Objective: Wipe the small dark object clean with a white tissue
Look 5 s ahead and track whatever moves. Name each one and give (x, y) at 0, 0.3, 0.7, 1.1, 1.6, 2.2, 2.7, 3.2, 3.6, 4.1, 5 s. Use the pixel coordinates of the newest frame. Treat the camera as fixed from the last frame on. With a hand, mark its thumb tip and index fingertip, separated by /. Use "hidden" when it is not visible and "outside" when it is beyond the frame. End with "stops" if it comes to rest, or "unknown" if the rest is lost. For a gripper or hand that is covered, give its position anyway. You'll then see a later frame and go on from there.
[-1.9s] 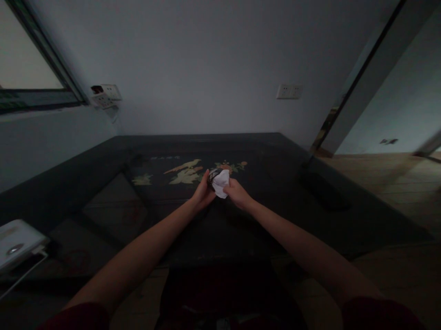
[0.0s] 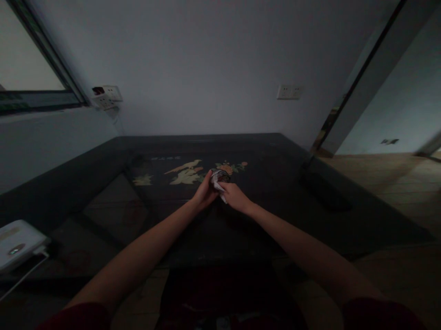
white tissue: (220, 189) (223, 183) (217, 190) (221, 188) (222, 184) (236, 174) (233, 173) (222, 178) (221, 184) (225, 177) (218, 190)
left hand: (212, 172)/(224, 172) (211, 171)/(222, 172) (211, 172)/(224, 172) (211, 172)/(223, 172) (213, 172)/(222, 172) (228, 184)/(228, 175) (223, 176)/(225, 170) (214, 172)/(222, 171) (211, 169)/(222, 169) (215, 170)/(221, 168) (215, 172)/(228, 173)
right hand: (223, 193)/(212, 192) (223, 191)/(213, 183) (221, 191)/(212, 190) (223, 192)/(213, 194) (225, 187)/(219, 191) (238, 178)/(232, 178) (232, 180)/(228, 177) (227, 185)/(219, 185) (223, 185)/(216, 183) (223, 184)/(214, 176) (224, 191)/(217, 186)

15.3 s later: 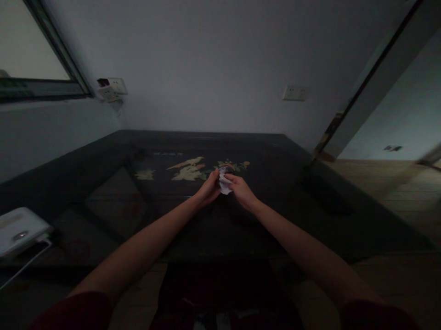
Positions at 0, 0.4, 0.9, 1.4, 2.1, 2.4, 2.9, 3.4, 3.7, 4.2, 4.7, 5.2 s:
small dark round glass dish: (226, 177) (223, 172) (219, 170) (221, 172) (224, 175) stops
white tissue: (225, 183) (231, 173) (233, 169) (228, 168) (218, 185) (223, 182) (219, 188) (217, 186) (226, 178) (221, 189) (219, 186) (222, 182)
left hand: (218, 169)/(225, 171) (218, 169)/(224, 166) (217, 167)/(220, 161) (212, 165)/(221, 164) (215, 165)/(228, 167) (215, 167)/(226, 167) (215, 168)/(221, 167) stops
right hand: (225, 187)/(217, 182) (231, 182)/(228, 170) (233, 179)/(225, 166) (237, 175)/(226, 171) (224, 191)/(212, 185) (225, 187)/(212, 176) (223, 185)/(215, 183) (224, 186)/(217, 182) (225, 186)/(215, 175) (225, 187)/(215, 183) stops

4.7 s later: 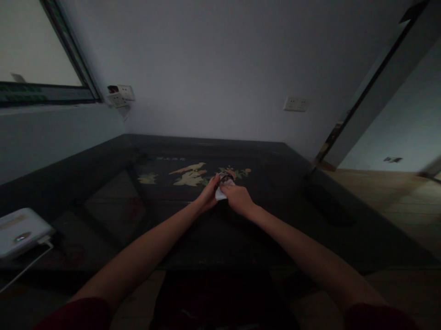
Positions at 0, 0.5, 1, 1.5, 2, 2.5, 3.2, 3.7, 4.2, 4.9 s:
white tissue: (220, 192) (225, 189) (223, 195) (221, 194) (222, 190) (225, 198) (223, 190) (227, 184) (223, 193) (225, 197)

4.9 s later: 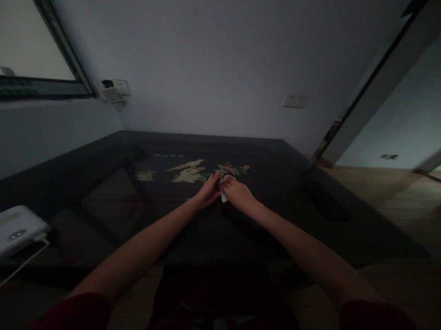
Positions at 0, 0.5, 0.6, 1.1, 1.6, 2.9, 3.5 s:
white tissue: (224, 193) (220, 193) (221, 189) (221, 190) (217, 190) (217, 186) (215, 185)
right hand: (226, 190)/(219, 185) (228, 191)/(219, 188) (227, 191)/(216, 189) (227, 192)/(216, 189) (220, 192)/(214, 183) (222, 188)/(220, 182) (219, 188)/(215, 177)

